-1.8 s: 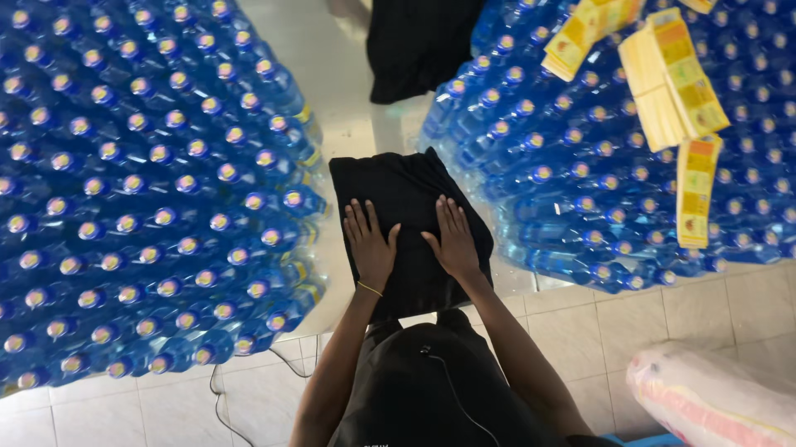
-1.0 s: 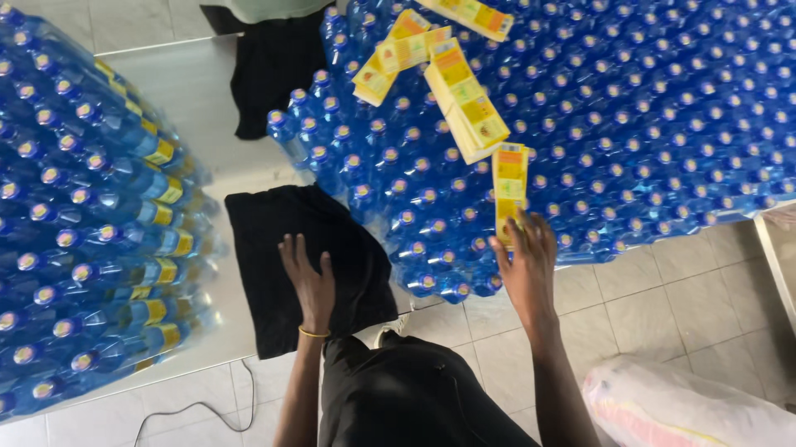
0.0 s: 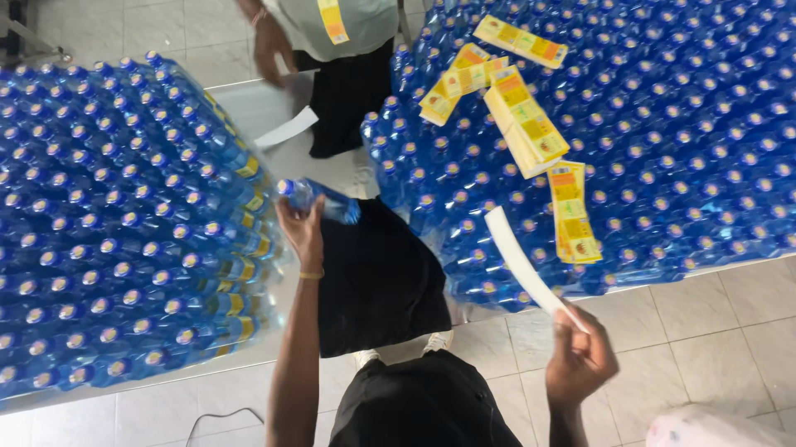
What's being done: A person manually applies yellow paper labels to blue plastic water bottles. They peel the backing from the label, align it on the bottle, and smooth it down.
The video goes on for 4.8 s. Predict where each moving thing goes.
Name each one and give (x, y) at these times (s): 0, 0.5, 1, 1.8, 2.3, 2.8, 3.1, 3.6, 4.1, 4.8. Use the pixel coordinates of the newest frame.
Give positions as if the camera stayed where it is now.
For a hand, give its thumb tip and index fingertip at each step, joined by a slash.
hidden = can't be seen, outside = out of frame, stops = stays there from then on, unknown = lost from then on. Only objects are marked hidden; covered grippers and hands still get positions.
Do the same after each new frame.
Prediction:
blue plastic water bottle: (320, 201) (370, 307) (354, 296) stops
yellow paper label: (527, 271) (381, 275) (371, 277) (370, 284) (389, 311) (387, 313) (401, 273) (376, 298) (382, 304) (385, 313)
white label backing strip: (527, 271) (387, 275) (377, 276) (375, 283) (394, 311) (391, 312) (405, 272) (382, 296) (387, 303) (391, 312)
left hand: (322, 203)/(295, 197) (379, 278)/(360, 266) (346, 277)/(352, 275) (371, 286)/(375, 286) (370, 290)/(376, 291) (389, 295)/(386, 273) (375, 303)/(368, 287) (370, 295)/(360, 276) (373, 283)/(378, 279) (378, 287)/(383, 282)
right hand: (565, 325)/(570, 314) (413, 302)/(418, 286) (402, 298)/(417, 272) (373, 301)/(370, 278) (394, 290)/(392, 276) (413, 276)/(411, 279) (450, 256)/(462, 249) (380, 297)/(384, 275) (380, 290)/(379, 270) (393, 288)/(392, 274)

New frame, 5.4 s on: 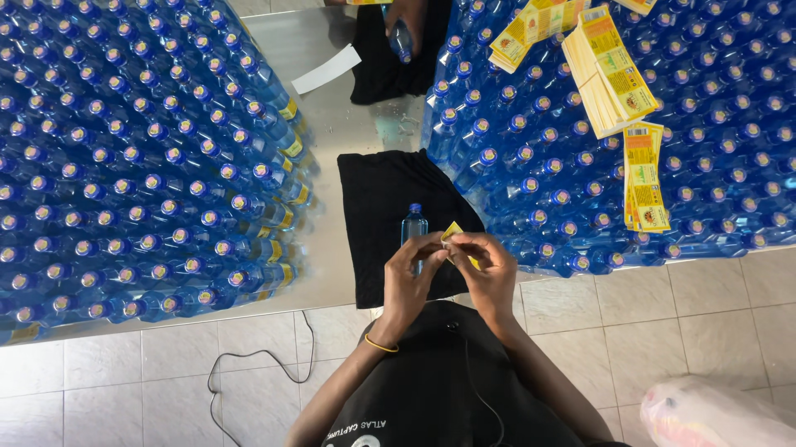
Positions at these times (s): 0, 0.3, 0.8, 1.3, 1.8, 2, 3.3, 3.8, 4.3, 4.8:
yellow paper label: (459, 245) (454, 247) (450, 241) (436, 255) (428, 269) (431, 251) (372, 243) (364, 207) (413, 257) (415, 270)
white label backing strip: (456, 253) (458, 244) (462, 229) (437, 254) (431, 250) (435, 242) (476, 253) (472, 243) stops
left hand: (451, 258)/(449, 243) (434, 255)/(439, 247) (429, 277)/(433, 278) (424, 250)/(421, 234) (423, 243)/(427, 242) (423, 244)/(428, 240) (318, 248)/(322, 244) (354, 241)/(346, 218) (399, 291)/(403, 279) (383, 288)/(371, 272)
right hand: (448, 254)/(454, 245) (442, 259)/(449, 254) (492, 225)/(503, 229) (443, 241)/(452, 230) (449, 242)/(428, 229) (427, 256)/(437, 215) (532, 256)/(522, 257) (503, 273)/(494, 272) (469, 282)/(455, 279) (438, 271)/(439, 272)

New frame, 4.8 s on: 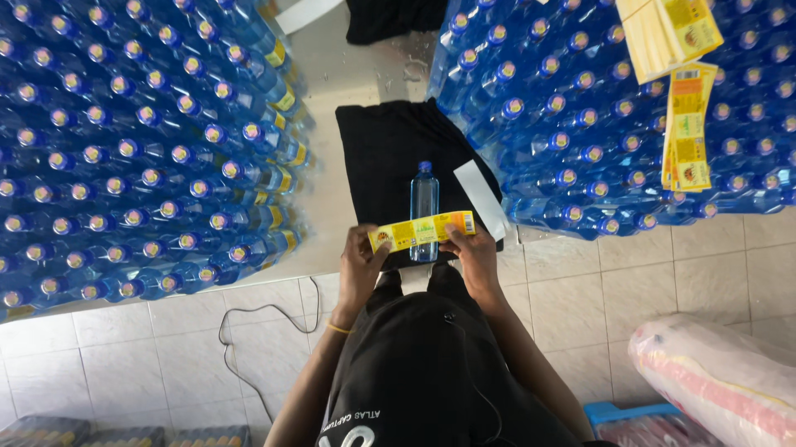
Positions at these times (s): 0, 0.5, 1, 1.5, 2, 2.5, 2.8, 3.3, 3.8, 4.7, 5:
blue plastic water bottle: (424, 212) (424, 212) (424, 212) (424, 212) (424, 212) (424, 212) (424, 212) (421, 209) (380, 220) (395, 212) (415, 215)
yellow paper label: (423, 231) (423, 237) (422, 240) (421, 240) (421, 240) (423, 240) (423, 240) (433, 241) (414, 251) (433, 235) (431, 252)
left hand: (390, 251)/(376, 234) (410, 243)/(409, 248) (415, 242)/(408, 260) (414, 245)/(408, 255) (413, 246)/(408, 257) (417, 246)/(409, 259) (416, 245)/(414, 259) (416, 247)/(411, 229) (401, 277)/(405, 190) (418, 259)/(385, 216) (397, 258)/(385, 203)
right hand: (448, 231)/(448, 231) (445, 243)/(447, 245) (441, 246)/(447, 247) (442, 246)/(447, 246) (441, 247)/(446, 247) (438, 242)/(444, 243) (415, 258)/(464, 241) (433, 264)/(470, 238) (449, 266)/(448, 220) (412, 262)/(430, 212) (416, 278)/(417, 239)

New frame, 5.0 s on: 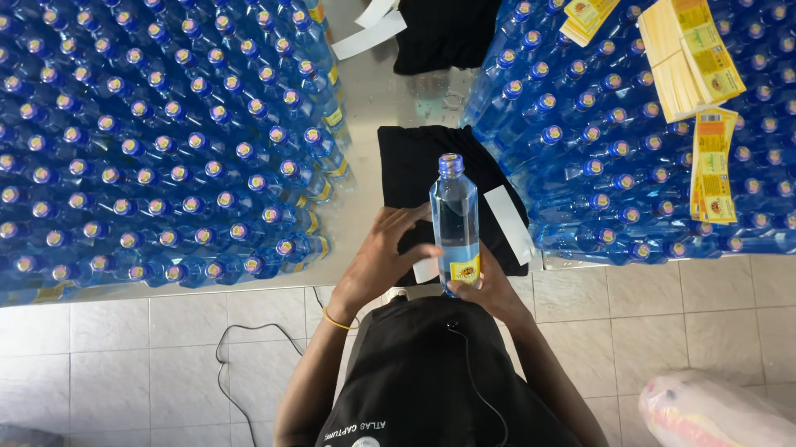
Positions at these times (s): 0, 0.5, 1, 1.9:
blue plastic water bottle: (456, 227) (468, 231) (455, 228) (318, 210)
yellow paper label: (464, 267) (468, 277) (449, 275) (324, 221)
left hand: (444, 262)/(433, 212) (461, 284)/(464, 241) (440, 273)/(441, 233) (358, 300)/(351, 279)
right hand: (449, 291)/(450, 254) (451, 296)/(449, 259) (460, 281)/(452, 244) (312, 229)/(326, 197)

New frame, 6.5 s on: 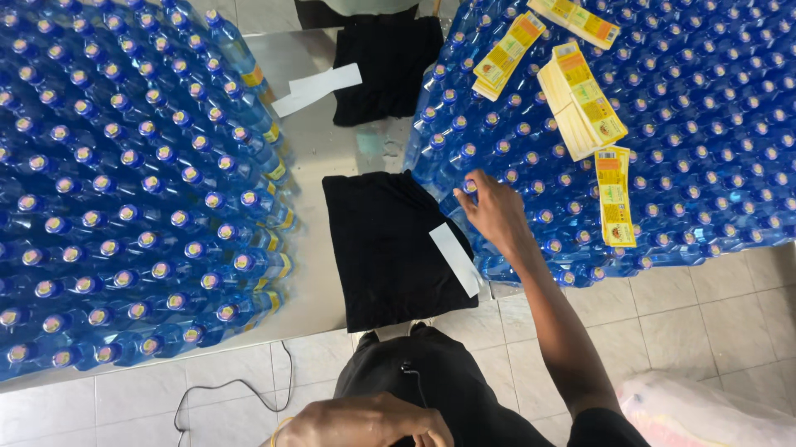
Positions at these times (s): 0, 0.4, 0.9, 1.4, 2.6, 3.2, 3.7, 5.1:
blue plastic water bottle: (460, 202) (420, 270) (416, 262) (423, 253) (409, 256) stops
yellow paper label: (614, 196) (614, 196) (614, 196) (612, 194) (428, 290) (390, 310) (379, 306) (386, 297)
right hand: (458, 199)/(470, 192) (397, 243)/(418, 239) (580, 244)/(593, 225) (600, 260)/(613, 246) (419, 311)/(425, 281) (387, 328)/(392, 299) (381, 321)/(379, 292) (386, 305)/(385, 300)

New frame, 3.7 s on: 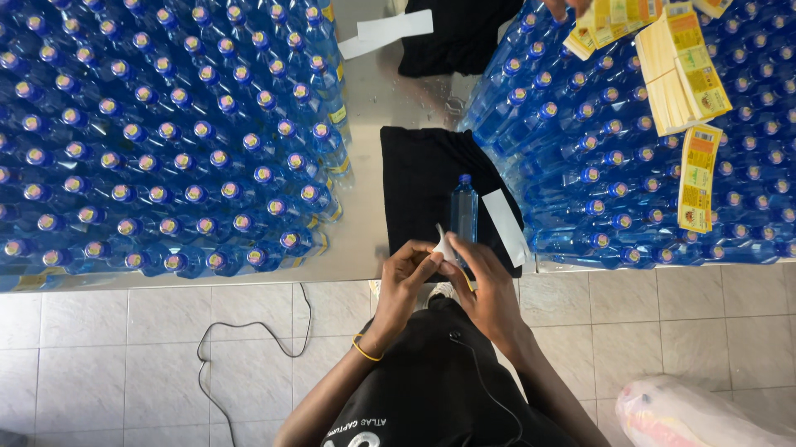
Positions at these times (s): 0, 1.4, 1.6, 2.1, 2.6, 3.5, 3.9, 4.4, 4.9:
yellow paper label: (450, 256) (458, 248) (459, 249) (452, 254) (473, 228) (469, 240) (472, 245) (454, 232) (472, 232)
left hand: (441, 260)/(446, 259) (452, 257)/(458, 250) (457, 260)/(460, 249) (439, 249)/(444, 249) (419, 268)/(431, 269) (459, 237)/(462, 236) (470, 243)/(473, 242) (411, 223)/(417, 220) (446, 231)/(449, 230)
right hand: (446, 273)/(448, 243) (451, 258)/(449, 254) (457, 260)/(453, 259) (455, 257)/(452, 254) (519, 228)/(516, 229) (475, 235)/(469, 230) (479, 236)/(471, 236) (518, 238)/(513, 237) (489, 268)/(491, 240)

